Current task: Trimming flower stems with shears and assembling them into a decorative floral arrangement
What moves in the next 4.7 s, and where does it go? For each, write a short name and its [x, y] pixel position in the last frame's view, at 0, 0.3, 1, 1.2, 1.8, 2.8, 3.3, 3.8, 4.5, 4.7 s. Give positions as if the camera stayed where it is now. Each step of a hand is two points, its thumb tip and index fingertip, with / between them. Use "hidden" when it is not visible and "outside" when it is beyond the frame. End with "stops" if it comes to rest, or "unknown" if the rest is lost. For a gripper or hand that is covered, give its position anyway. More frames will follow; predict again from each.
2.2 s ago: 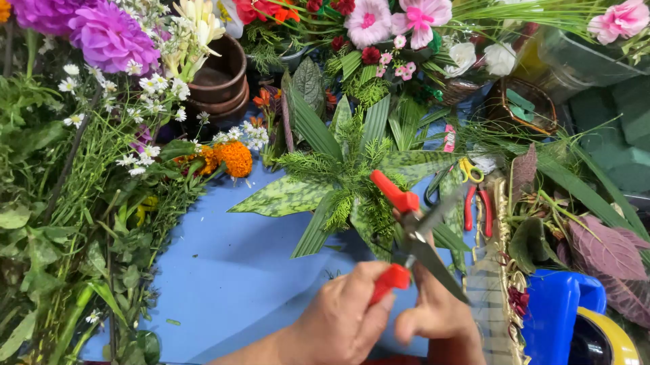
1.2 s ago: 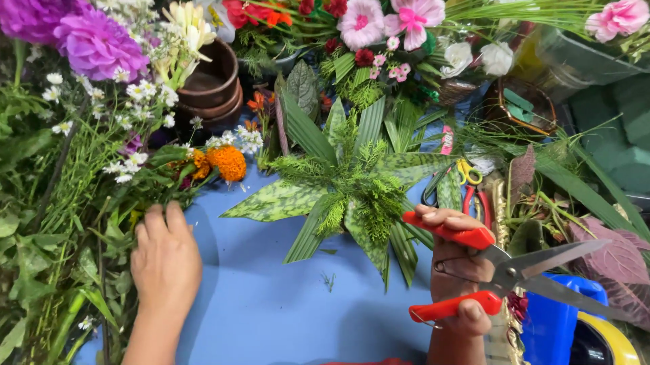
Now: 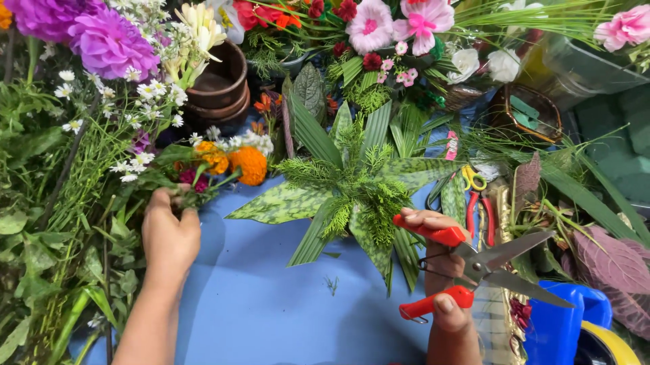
red-handled pruning shears: [468, 267] [472, 266] [471, 262] [471, 262] [437, 264] [508, 248] [499, 223] [485, 218] [497, 223] [497, 222]
small orange marigold stem: [210, 158] [218, 149] [237, 138] [241, 129] [331, 147] [519, 150] [496, 160] [471, 176] stops
large orange marigold stem: [248, 165] [248, 165] [248, 165] [248, 165] [248, 165] [248, 165] [248, 165] [240, 155] [258, 175] [258, 175]
left hand: [186, 211]/[183, 191] [204, 186]/[201, 179] [220, 176]/[227, 172] [226, 171]/[235, 165] [327, 204]/[330, 198] [240, 193]/[252, 187] [227, 192]/[217, 190] [229, 175]/[229, 173] [205, 224]/[186, 216] [200, 223]/[189, 215]
right hand: [444, 296]/[427, 227] [446, 296]/[430, 226] [445, 291]/[427, 223] [446, 292]/[428, 224] [411, 283]/[398, 249] [454, 241]/[470, 227] [476, 225]/[490, 224] [466, 222]/[482, 217] [475, 223]/[488, 217] [474, 223]/[487, 216]

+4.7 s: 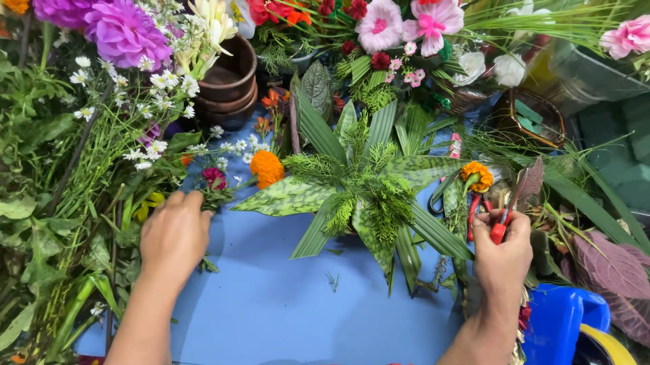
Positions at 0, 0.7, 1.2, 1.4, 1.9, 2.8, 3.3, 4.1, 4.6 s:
red-handled pruning shears: [503, 222] [500, 223] [511, 225] [522, 224] [561, 244] [396, 290] [408, 305] [419, 291] [442, 294]
large orange marigold stem: [266, 168] [248, 151] [267, 145] [285, 149] [257, 73] [371, 131] [425, 169] [464, 170] [494, 206]
left hand: [207, 214]/[196, 206] [191, 190]/[178, 186] [196, 193]/[185, 207] [202, 194]/[204, 191] [222, 190]/[220, 181] [307, 242]/[311, 223] [362, 264]/[366, 250] [392, 269]/[408, 250] [417, 272]/[433, 255]
right hand: [479, 223]/[493, 216] [478, 223]/[493, 214] [488, 219]/[506, 214] [495, 220]/[512, 214] [527, 227]/[549, 220] [371, 317]/[365, 288] [377, 328]/[379, 291] [399, 288]/[419, 277] [415, 285]/[411, 278]

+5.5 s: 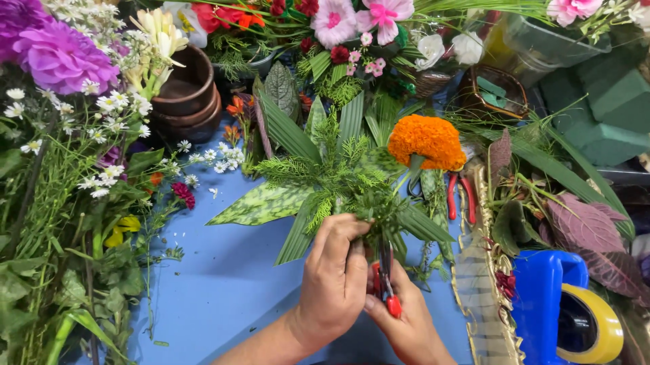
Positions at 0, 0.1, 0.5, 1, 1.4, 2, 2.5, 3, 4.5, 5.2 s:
red-handled pruning shears: [386, 282] [385, 279] [384, 274] [394, 269] [376, 278] [382, 284] [399, 297] [346, 303] [277, 306] [249, 304]
large orange marigold stem: [425, 147] [414, 142] [393, 140] [415, 133] [357, 116] [416, 131] [494, 173] [316, 121] [188, 149] [207, 159]
left hand: [354, 244]/[366, 227] [359, 241]/[366, 226] [357, 237]/[359, 223] [348, 247]/[351, 229] [347, 242]/[346, 222] [367, 249]/[370, 234] [393, 265]/[407, 252] [293, 269]/[272, 243] [224, 291]/[200, 272] [214, 294]/[200, 284]
right hand: [365, 297]/[365, 268] [365, 292]/[367, 270] [362, 288]/[365, 264] [375, 284]/[370, 263] [354, 298]/[355, 269] [364, 298]/[356, 283] [377, 303]/[377, 309] [328, 330]/[329, 309] [259, 338]/[272, 318] [234, 338]/[261, 320]

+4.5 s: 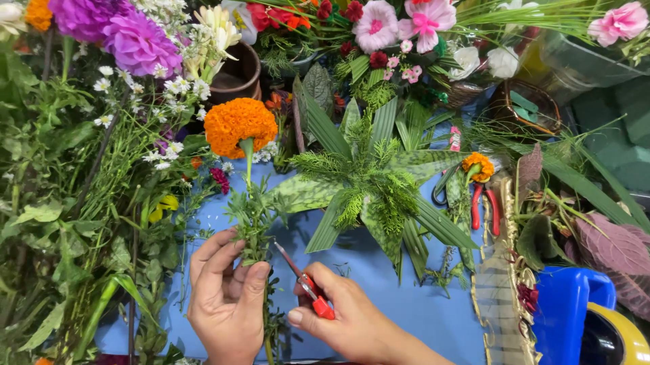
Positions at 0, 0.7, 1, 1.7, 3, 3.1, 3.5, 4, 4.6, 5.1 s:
red-handled pruning shears: [308, 287] [276, 283] [265, 284] [253, 282] [252, 274] [254, 277] [314, 317] [502, 226] [498, 338] [355, 295]
large orange marigold stem: [242, 132] [256, 143] [241, 154] [223, 173] [236, 177] [247, 179] stops
left hand: [262, 266]/[240, 246] [252, 268]/[239, 258] [242, 270]/[233, 266] [242, 277]/[220, 265] [234, 267]/[222, 258] [220, 267]/[205, 258] [203, 234]/[192, 219] [254, 223]/[248, 198] [264, 224]/[253, 207] [263, 221]/[260, 207]
right hand: [290, 314]/[301, 298] [266, 313]/[289, 301] [259, 312]/[282, 302] [253, 308]/[279, 302] [249, 301]/[269, 304] [254, 307]/[274, 313] [329, 358]/[328, 345] [492, 222]/[484, 204] [474, 360]/[445, 304] [344, 331]/[334, 282]

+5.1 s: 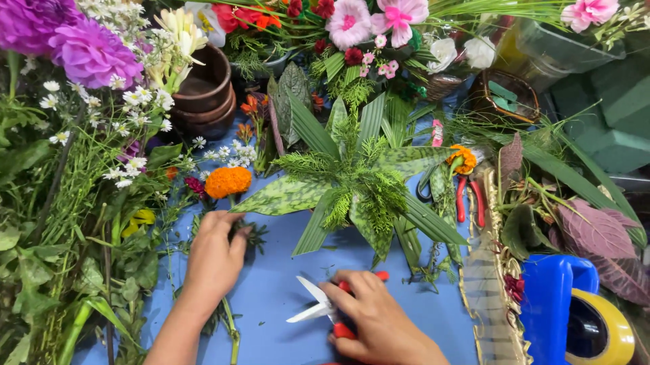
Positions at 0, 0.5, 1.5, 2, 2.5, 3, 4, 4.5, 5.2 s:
red-handled pruning shears: [333, 306] [319, 293] [333, 308] [333, 308] [333, 308] [327, 293] [327, 294] [327, 291] [308, 290]
large orange marigold stem: [229, 184] [203, 199] [329, 221] [417, 170] [357, 185] [237, 261] [120, 253] [180, 262] [179, 245]
left hand: [244, 229]/[241, 214] [213, 257]/[216, 237] [322, 273]/[330, 263] [260, 286]/[243, 265] [234, 277]/[223, 246] [283, 283]/[290, 285] [206, 254]/[210, 249] [249, 268]/[258, 263] [238, 266]/[248, 256]
right hand: [332, 337]/[319, 287] [313, 324]/[312, 276] [324, 278]/[318, 275] [387, 244]/[383, 245] [367, 273]/[360, 263] [322, 307]/[330, 278] [344, 309]/[334, 268] [327, 301]/[322, 270] [310, 298]/[308, 279]

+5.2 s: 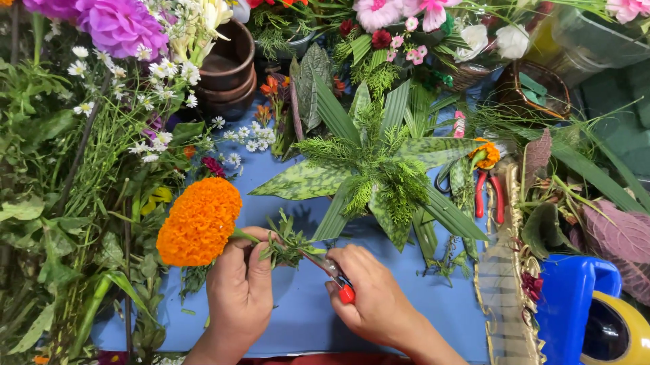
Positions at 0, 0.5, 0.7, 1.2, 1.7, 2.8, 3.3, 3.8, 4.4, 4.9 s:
red-handled pruning shears: [337, 276] [304, 286] [290, 283] [311, 275] [347, 269] stops
large orange marigold stem: [202, 224] [178, 235] [162, 226] [155, 211] [292, 203] [395, 194] [426, 135] [465, 149] [411, 150] [406, 154]
left hand: [260, 248]/[269, 239] [230, 260]/[235, 250] [215, 253]/[217, 245] [212, 243]/[217, 232] [316, 243]/[320, 230] [382, 219]/[363, 209] [400, 152]/[397, 153] [355, 182]/[359, 170] [342, 180]/[349, 183] [338, 189]/[349, 192]
right hand: [329, 284]/[326, 265] [301, 302]/[303, 287] [289, 301]/[297, 292] [309, 298]/[316, 258] [326, 295]/[343, 247] [377, 227]/[392, 238] [393, 160]/[401, 163] [401, 150]/[402, 137] [378, 160]/[381, 149] [375, 163]/[377, 150]

